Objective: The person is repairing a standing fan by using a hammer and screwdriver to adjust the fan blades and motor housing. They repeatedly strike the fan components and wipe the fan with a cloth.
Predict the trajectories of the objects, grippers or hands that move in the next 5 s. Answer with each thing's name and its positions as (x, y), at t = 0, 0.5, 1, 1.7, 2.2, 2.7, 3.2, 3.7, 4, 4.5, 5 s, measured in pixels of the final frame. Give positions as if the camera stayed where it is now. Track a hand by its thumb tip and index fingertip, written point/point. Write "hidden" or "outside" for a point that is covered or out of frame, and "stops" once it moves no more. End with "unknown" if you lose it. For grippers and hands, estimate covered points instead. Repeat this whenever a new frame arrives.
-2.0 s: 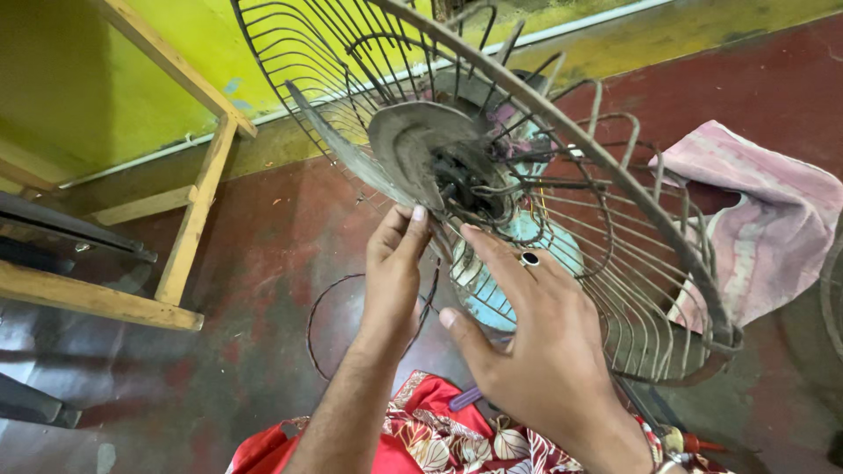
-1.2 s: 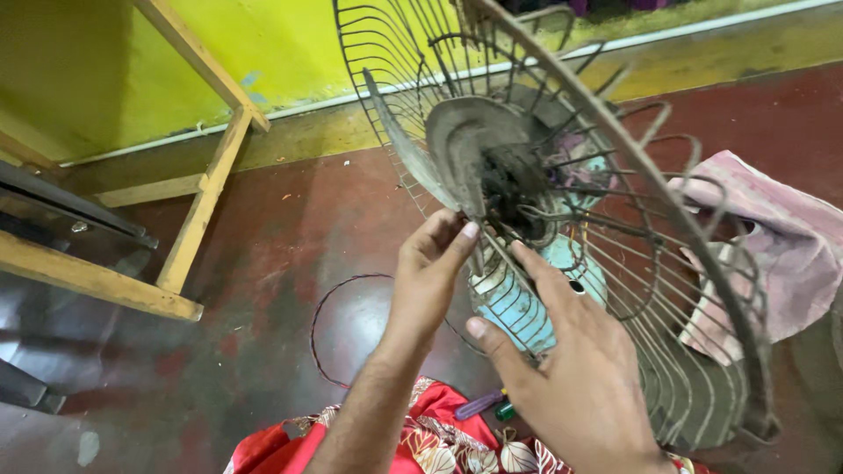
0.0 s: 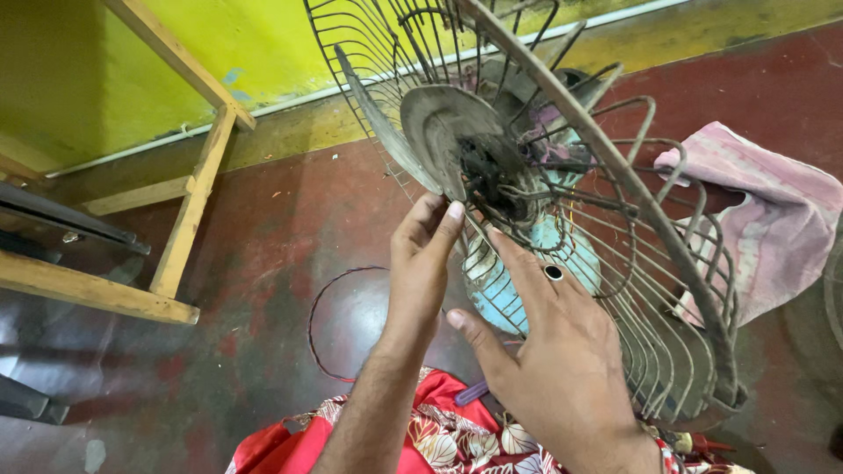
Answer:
metal fan with light blue base: (511, 182) (510, 176) (507, 175) (503, 181) (503, 181) (527, 208) stops
pink striped cloth: (764, 217) (764, 217) (764, 217) (764, 217) (764, 217) (764, 217) (764, 217) (777, 223) outside outside outside
left hand: (458, 208)/(468, 199) (457, 208)/(468, 212) (457, 218)/(466, 213) (452, 212)/(461, 219) (447, 245)/(437, 217) (515, 380)/(506, 341) (670, 452)/(669, 426) (691, 412)/(685, 384) (712, 421)/(707, 391) outside outside
right hand: (456, 317)/(502, 229) (462, 314)/(505, 225) (462, 318)/(510, 222) (459, 318)/(499, 233) (465, 321)/(494, 237) (575, 453)/(586, 410) (742, 297)/(755, 279) (724, 305)/(727, 301) outside outside outside

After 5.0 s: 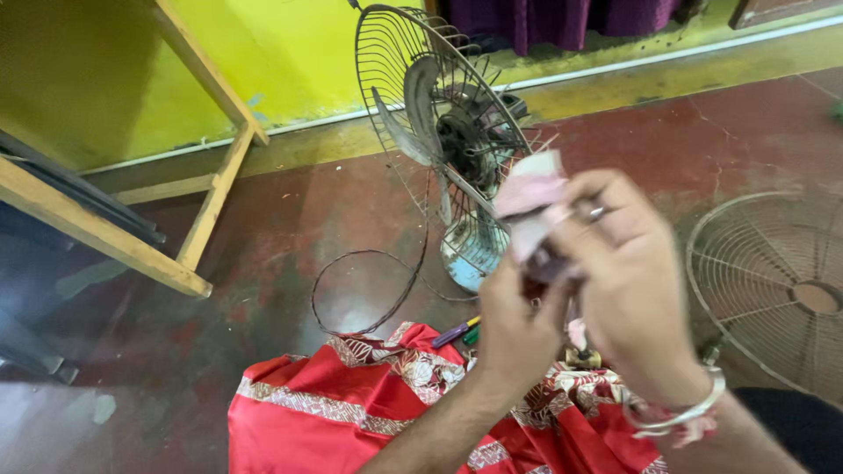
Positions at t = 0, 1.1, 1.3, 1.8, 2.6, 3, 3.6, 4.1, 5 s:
metal fan with light blue base: (468, 147) (482, 140) (487, 139) (492, 134) (489, 139) (505, 121) (495, 130) (492, 135) (496, 137)
pink striped cloth: (537, 217) (430, 200) (445, 181) (452, 195) (454, 231) (473, 195) (462, 203) (461, 200) (468, 204)
left hand: (574, 271)/(564, 248) (420, 165)/(415, 176) (428, 165)/(431, 159) (466, 160)/(459, 168) (462, 171)/(450, 167) (432, 169)/(427, 173) (465, 156)/(423, 163) (454, 145)/(430, 150) (454, 150)/(436, 153)
right hand: (566, 210)/(569, 194) (491, 237)/(487, 190) (489, 238)/(487, 190) (489, 228)/(497, 182) (490, 232)/(504, 175) (493, 226)/(506, 170) (494, 227)/(502, 174) (492, 229)/(497, 176) (482, 237)/(495, 181)

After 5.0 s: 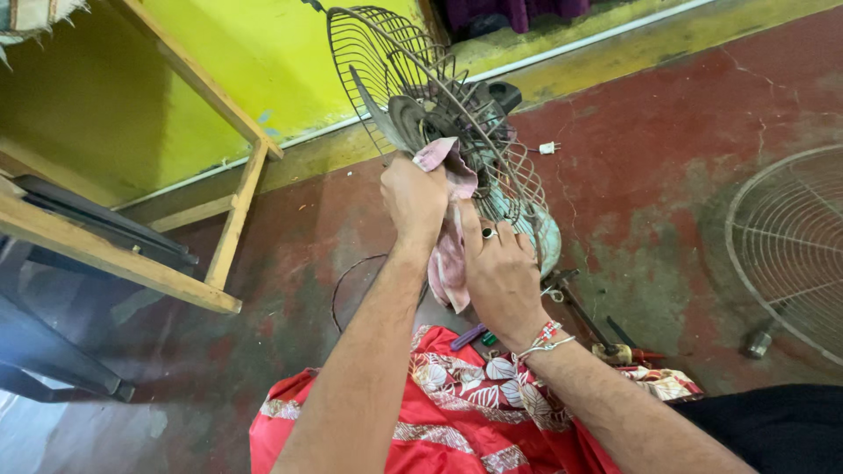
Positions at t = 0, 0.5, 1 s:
pink striped cloth: (450, 217) (443, 220) (381, 218)
left hand: (435, 159)/(418, 164) (416, 184)/(409, 196) (342, 188)/(337, 170)
right hand: (463, 253)/(467, 195) (464, 258)/(471, 194) (482, 246)/(475, 190)

